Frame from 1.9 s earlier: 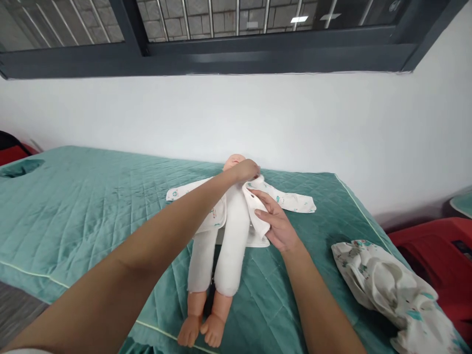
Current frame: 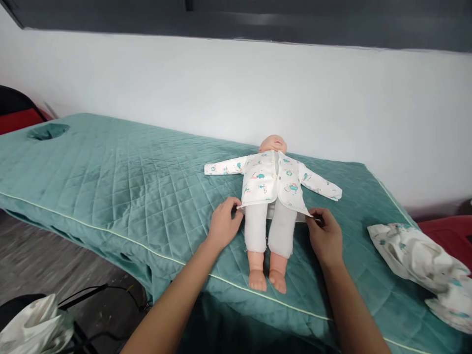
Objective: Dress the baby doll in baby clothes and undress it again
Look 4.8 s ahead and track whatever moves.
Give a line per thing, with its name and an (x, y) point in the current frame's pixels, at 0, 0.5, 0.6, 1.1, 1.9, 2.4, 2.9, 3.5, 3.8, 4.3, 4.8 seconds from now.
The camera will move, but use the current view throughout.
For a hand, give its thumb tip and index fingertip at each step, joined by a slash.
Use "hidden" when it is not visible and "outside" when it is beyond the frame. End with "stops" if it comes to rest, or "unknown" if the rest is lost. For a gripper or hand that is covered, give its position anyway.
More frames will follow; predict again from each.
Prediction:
left hand: (238, 209)/(242, 207) (239, 207)/(239, 205) (237, 202)/(237, 201) (234, 199)/(236, 201) (235, 200)/(236, 203) (235, 200)/(236, 202) (244, 175)/(255, 180) (256, 166)/(264, 167) (232, 158)/(243, 158) (229, 155)/(239, 155) (214, 153)/(220, 152)
right hand: (307, 215)/(306, 212) (316, 215)/(312, 210) (322, 202)/(311, 201) (336, 179)/(334, 175) (350, 184)/(342, 176) (333, 186)/(341, 177) (308, 184)/(302, 180) (299, 179)/(294, 174) (302, 179)/(298, 172) (303, 176)/(296, 170) (314, 178)/(311, 174)

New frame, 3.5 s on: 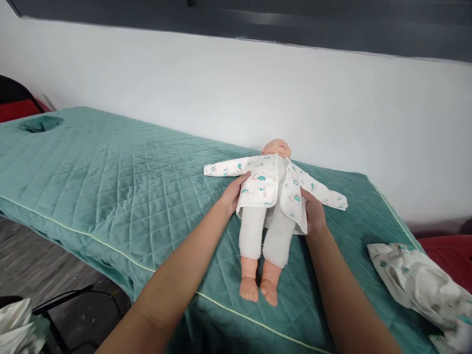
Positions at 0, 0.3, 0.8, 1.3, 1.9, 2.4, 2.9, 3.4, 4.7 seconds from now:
white printed baby shirt: (274, 187) (273, 187) (268, 186) (269, 187) (268, 187) (267, 188) (266, 184) (264, 181) (235, 185)
left hand: (252, 173)/(261, 174) (228, 163)/(240, 163) (224, 159)/(235, 159) (209, 156)/(216, 155) (199, 160)/(202, 160) (204, 159)/(198, 151) (265, 187)/(274, 179) (257, 192)/(275, 177) (203, 225)/(204, 216)
right hand: (296, 188)/(292, 183) (300, 189)/(296, 181) (301, 186)/(294, 179) (312, 189)/(310, 185) (330, 190)/(328, 185) unknown

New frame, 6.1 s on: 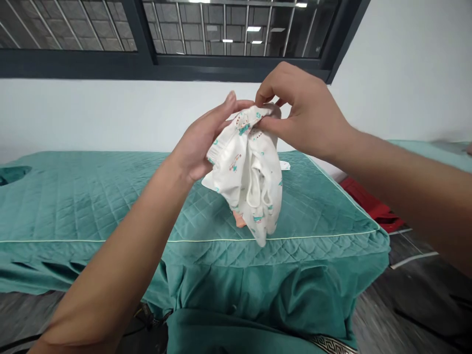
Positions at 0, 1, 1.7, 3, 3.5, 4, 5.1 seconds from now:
baby doll: (239, 218) (239, 218) (239, 218) (239, 218) (239, 218) (245, 172) (246, 167)
white printed baby pants: (247, 172) (253, 180) (248, 192) (248, 215) (244, 230) (250, 219) (249, 193)
left hand: (246, 106)/(261, 109) (257, 152)/(248, 158) (260, 168)/(258, 163) (261, 201)/(261, 200) (255, 215)/(254, 213) (265, 208)/(267, 196) (246, 179)/(251, 174)
right hand: (256, 124)/(257, 117) (266, 117)/(273, 138) (256, 157)/(254, 166) (262, 203)/(263, 205) (257, 221)/(257, 214) (267, 207)/(265, 201) (265, 188)/(265, 187)

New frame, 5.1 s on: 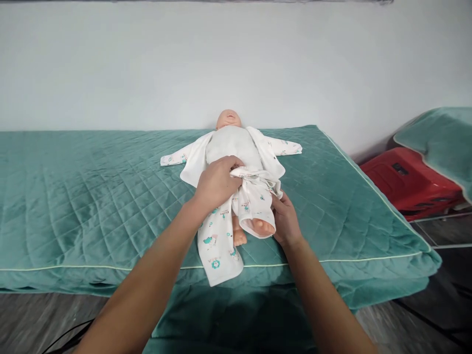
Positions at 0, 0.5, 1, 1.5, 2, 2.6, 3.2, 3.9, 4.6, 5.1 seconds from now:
white printed baby pants: (236, 211) (233, 208) (228, 203) (232, 196) (230, 193) (229, 193) (229, 193) (239, 214) (245, 237) (243, 231)
left hand: (237, 177)/(244, 169) (227, 177)/(221, 178) (229, 154)/(223, 163) (225, 166)/(228, 163) (232, 181)/(233, 171) (224, 170)/(226, 168) (226, 170)/(230, 168) (224, 191)/(228, 191) (228, 250)/(226, 251) (219, 223)/(217, 226)
right hand: (265, 191)/(266, 188) (262, 177)/(261, 174) (226, 179)/(229, 172) (232, 161)/(238, 163) (231, 168)/(232, 165) (231, 191)/(221, 181) (232, 187)/(235, 187) (229, 194)/(229, 191) (245, 204)/(239, 211) (236, 213)/(237, 206)

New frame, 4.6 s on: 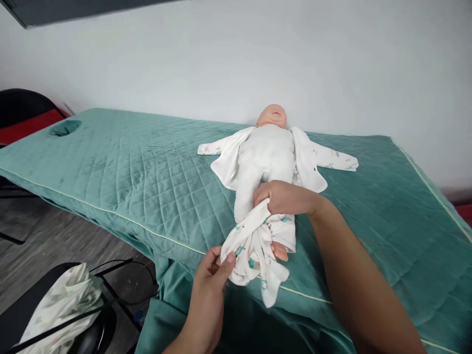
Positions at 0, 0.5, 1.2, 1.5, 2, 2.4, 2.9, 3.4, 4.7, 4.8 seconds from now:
white printed baby pants: (258, 246) (258, 239) (248, 217) (254, 209) (255, 204) (257, 199) (258, 200) (257, 203) (259, 190) (259, 191)
left hand: (236, 252)/(235, 252) (235, 221)/(233, 224) (233, 181)/(232, 179) (236, 174)/(236, 168) (238, 168)/(241, 165) (242, 170)/(240, 168) (239, 162)/(239, 172) (240, 163)/(238, 177) (237, 146)/(231, 153) (237, 145)/(231, 153)
right hand: (267, 211)/(259, 216) (254, 217)/(257, 210) (253, 203)/(247, 196) (258, 191)/(252, 186) (264, 180)/(266, 181) (269, 165)/(264, 167) (274, 164)/(273, 166) (259, 180)/(256, 171) (294, 156)/(297, 156) (295, 154)/(300, 154)

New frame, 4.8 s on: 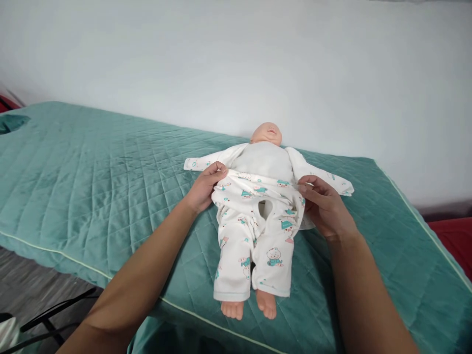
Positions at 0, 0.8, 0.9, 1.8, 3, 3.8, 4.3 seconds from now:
left hand: (231, 169)/(223, 175) (237, 183)/(231, 184) (235, 185)/(232, 186) (228, 186)/(225, 181) (240, 184)/(244, 176) (236, 183)/(242, 180) (232, 172)/(233, 165)
right hand: (298, 185)/(301, 183) (287, 202)/(291, 197) (286, 207)/(288, 199) (287, 202)/(286, 192) (285, 189)/(290, 180) (282, 190)/(287, 182) (293, 185)/(295, 181)

